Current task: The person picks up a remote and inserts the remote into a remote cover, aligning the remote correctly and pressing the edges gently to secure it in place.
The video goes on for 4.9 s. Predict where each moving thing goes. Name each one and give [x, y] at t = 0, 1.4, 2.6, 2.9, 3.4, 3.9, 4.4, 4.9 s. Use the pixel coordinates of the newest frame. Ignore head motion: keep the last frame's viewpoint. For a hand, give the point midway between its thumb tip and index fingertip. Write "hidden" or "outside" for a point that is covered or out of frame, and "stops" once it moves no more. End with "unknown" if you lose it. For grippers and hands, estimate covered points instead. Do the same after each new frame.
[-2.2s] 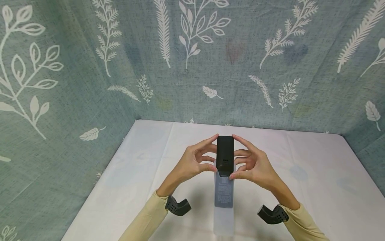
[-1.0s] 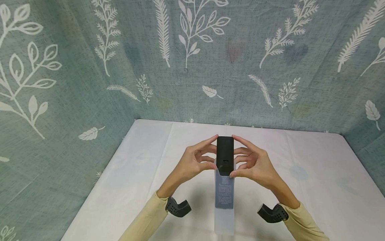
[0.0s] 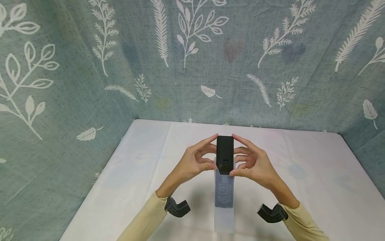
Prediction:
translucent silicone remote cover: [224, 197] [222, 205] [222, 204] [223, 204] [224, 202] [226, 205] [223, 205] [222, 205]

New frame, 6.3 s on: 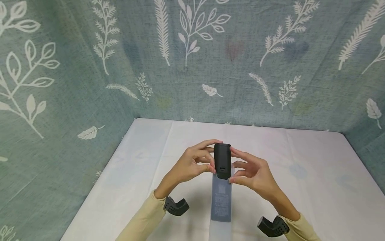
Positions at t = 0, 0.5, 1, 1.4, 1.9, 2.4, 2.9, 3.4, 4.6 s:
black remote control: [222, 181] [221, 181] [221, 184] [218, 183] [218, 185] [218, 188] [219, 192] [222, 194] [226, 188]
translucent silicone remote cover: [221, 210] [221, 209] [222, 211] [216, 207] [215, 211] [215, 215] [214, 216] [220, 218] [226, 213]
right hand: [223, 165] [224, 178] [224, 174] [220, 173] [221, 180] [220, 176] [224, 187] [226, 178] [227, 169]

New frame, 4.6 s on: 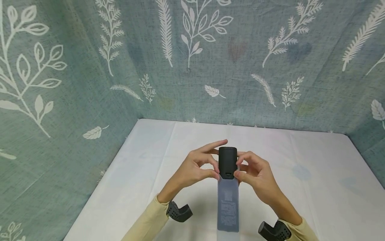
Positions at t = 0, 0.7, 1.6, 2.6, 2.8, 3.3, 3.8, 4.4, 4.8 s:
black remote control: [228, 188] [228, 192] [229, 193] [234, 192] [233, 192] [229, 197] [229, 196] [233, 193] [232, 199]
translucent silicone remote cover: [228, 213] [228, 213] [229, 215] [236, 213] [234, 212] [230, 215] [231, 213] [235, 211] [234, 214]
right hand: [229, 169] [228, 176] [231, 176] [233, 170] [233, 171] [230, 179] [230, 170] [231, 171] [230, 174]

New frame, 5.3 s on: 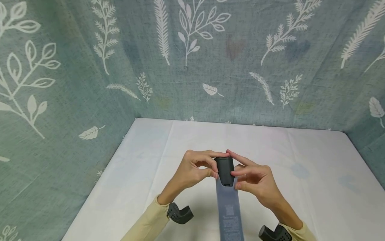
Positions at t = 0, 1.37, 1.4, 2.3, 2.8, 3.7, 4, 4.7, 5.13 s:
black remote control: [228, 202] [227, 195] [227, 195] [230, 190] [231, 188] [226, 186] [227, 189] [236, 197] [229, 191]
translucent silicone remote cover: [229, 215] [225, 209] [226, 209] [228, 206] [232, 200] [223, 196] [223, 200] [236, 206] [229, 199]
left hand: [211, 174] [217, 163] [217, 163] [223, 168] [218, 164] [216, 163] [217, 165] [220, 171] [216, 168]
right hand: [225, 178] [230, 174] [230, 173] [227, 169] [230, 163] [232, 171] [232, 168] [236, 164] [233, 168]

